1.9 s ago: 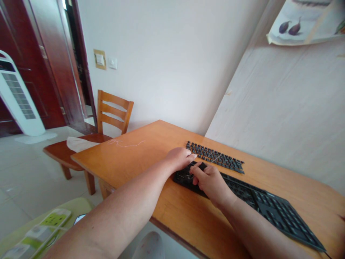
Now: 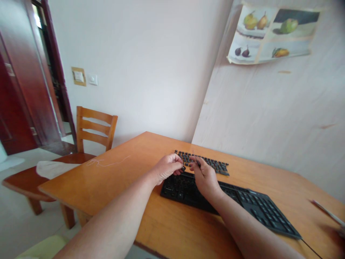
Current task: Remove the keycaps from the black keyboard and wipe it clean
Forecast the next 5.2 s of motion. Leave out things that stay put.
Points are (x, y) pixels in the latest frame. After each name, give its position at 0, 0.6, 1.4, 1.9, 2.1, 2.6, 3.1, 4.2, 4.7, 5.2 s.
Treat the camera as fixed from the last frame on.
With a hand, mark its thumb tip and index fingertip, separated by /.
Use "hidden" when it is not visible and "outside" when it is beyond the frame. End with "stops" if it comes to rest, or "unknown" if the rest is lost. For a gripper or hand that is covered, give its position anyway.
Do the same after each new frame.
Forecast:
wire keycap puller with black handle: (197, 163) (193, 169) (188, 160) (183, 162) (183, 162) (186, 158) (197, 164) (192, 186) stops
left hand: (182, 166)/(182, 165) (185, 166)/(183, 164) (172, 153)/(170, 159) (172, 153)/(171, 160) (173, 154)/(171, 160) (173, 153)/(172, 160) (177, 157)/(174, 163) (179, 161)/(176, 166) (180, 163)/(178, 168) (180, 164)/(178, 169)
right hand: (194, 163)/(190, 160) (186, 170)/(184, 169) (187, 167)/(187, 168) (183, 168)/(184, 170) (183, 168)/(184, 170) (184, 161)/(186, 165) (193, 163)/(186, 170) (184, 194)/(178, 194) (183, 195)/(176, 195) (183, 193)/(180, 194)

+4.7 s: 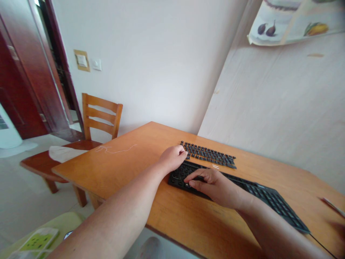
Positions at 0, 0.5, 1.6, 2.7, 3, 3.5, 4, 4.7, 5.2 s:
wire keycap puller with black handle: (199, 178) (200, 176) (199, 171) (214, 161) (213, 161) (218, 159) (207, 162) (211, 155) (201, 154)
small black keycap: (188, 185) (188, 185) hidden (196, 161) (196, 162) (194, 161) (196, 159) (202, 158) (195, 157)
left hand: (188, 153)/(184, 158) (188, 154)/(185, 159) (189, 157)/(186, 161) (194, 159)/(197, 159) (197, 162)/(196, 160) (193, 161)/(193, 157) (196, 159)/(194, 154) (184, 146)/(183, 149) (181, 146)/(181, 148)
right hand: (191, 184)/(184, 184) (192, 182)/(187, 183) (190, 173)/(194, 184) (204, 157)/(203, 163) (204, 158)/(200, 161) (210, 154)/(206, 160) (197, 163)/(197, 161) (203, 160)/(202, 159) (197, 160)/(196, 159)

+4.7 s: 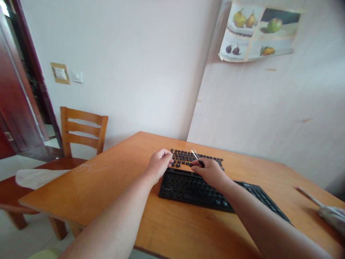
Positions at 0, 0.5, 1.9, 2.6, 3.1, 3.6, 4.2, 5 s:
wire keycap puller with black handle: (199, 161) (191, 161) (190, 159) (190, 190) (187, 189) (186, 186) (192, 180) (201, 172)
small black keycap: (191, 165) (185, 165) stops
left hand: (173, 156)/(172, 158) (170, 155)/(171, 158) (172, 157)/(172, 159) (176, 159)/(175, 163) (181, 165)/(180, 168) (181, 166)/(180, 169) (182, 166)/(180, 169) (186, 170)/(183, 173)
right hand: (193, 168)/(192, 166) (188, 167)/(187, 166) (188, 165)/(187, 165) (187, 206)/(184, 195) (187, 205)/(185, 195) (186, 205)/(185, 194) (187, 197)/(189, 191) (194, 186)/(196, 182)

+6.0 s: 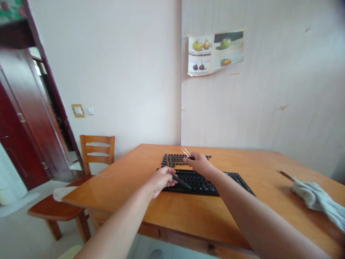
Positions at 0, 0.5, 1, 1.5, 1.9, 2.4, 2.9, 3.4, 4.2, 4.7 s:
wire keycap puller with black handle: (190, 156) (199, 166) (198, 169) (196, 171) (197, 170) (199, 170) (203, 169) (199, 171) (204, 166) (204, 166)
long black spacebar keycap: (182, 183) (182, 185) (181, 182) (181, 178) (180, 177) (182, 177) (185, 173) (184, 176) (186, 173) (186, 173)
left hand: (174, 180)/(176, 173) (175, 183)/(175, 178) (173, 181)/(170, 180) (175, 181)/(172, 178) (174, 181)/(170, 177) (174, 179)/(171, 176) (179, 171)/(177, 170) (180, 172)/(178, 172) (177, 173)/(178, 170) (178, 175)/(177, 169)
right hand: (184, 160)/(187, 163) (196, 168)/(200, 174) (195, 172)/(198, 177) (190, 175)/(194, 181) (191, 177)/(194, 178) (192, 178)/(194, 178) (195, 173)/(198, 175) (193, 179)/(196, 181) (196, 171)/(198, 171) (197, 172)/(197, 170)

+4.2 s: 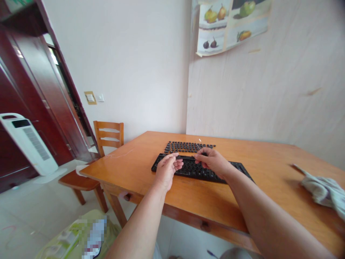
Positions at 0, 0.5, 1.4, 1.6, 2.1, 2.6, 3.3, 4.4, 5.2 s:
wire keycap puller with black handle: (204, 153) (204, 152) (202, 154) (201, 154) (203, 153) (202, 153) (205, 151) (211, 151) (212, 152)
long black spacebar keycap: (185, 158) (185, 158) (185, 159) (185, 159) (185, 159) (185, 159) (186, 156) (199, 155) (200, 155)
left hand: (176, 157)/(178, 154) (177, 159)/(177, 154) (181, 159)/(178, 157) (181, 159)/(179, 157) (180, 157)/(179, 158) (182, 159)/(180, 160) (176, 156)/(176, 159) (156, 154)/(157, 155) (155, 163)/(158, 160)
right hand: (195, 156)/(198, 157) (196, 157)/(197, 156) (192, 159)/(195, 159) (192, 159)/(195, 160) (193, 157)/(195, 159) (193, 158)/(195, 159) (196, 152)/(196, 153) (209, 154)/(209, 155) (210, 156)/(211, 156)

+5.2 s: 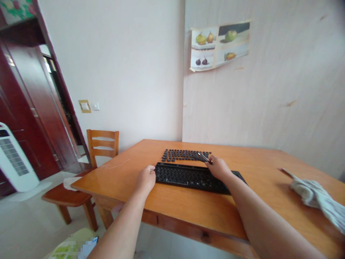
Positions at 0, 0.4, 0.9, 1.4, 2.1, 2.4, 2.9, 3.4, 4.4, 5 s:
wire keycap puller with black handle: (208, 160) (211, 159) (197, 156) (195, 159) (193, 159) (192, 159) (189, 161) (189, 160) (198, 164) (199, 171)
long black spacebar keycap: (197, 163) (198, 161) (186, 159) (185, 162) (184, 162) (183, 162) stops
right hand: (207, 163)/(208, 163) (208, 162)/(208, 163) (195, 161)/(195, 161) (192, 163)/(192, 162) (191, 164)/(191, 162) (189, 162)/(188, 162) (187, 163)/(185, 163) (187, 163)/(185, 163) (194, 169)/(195, 167) (192, 176)/(195, 176)

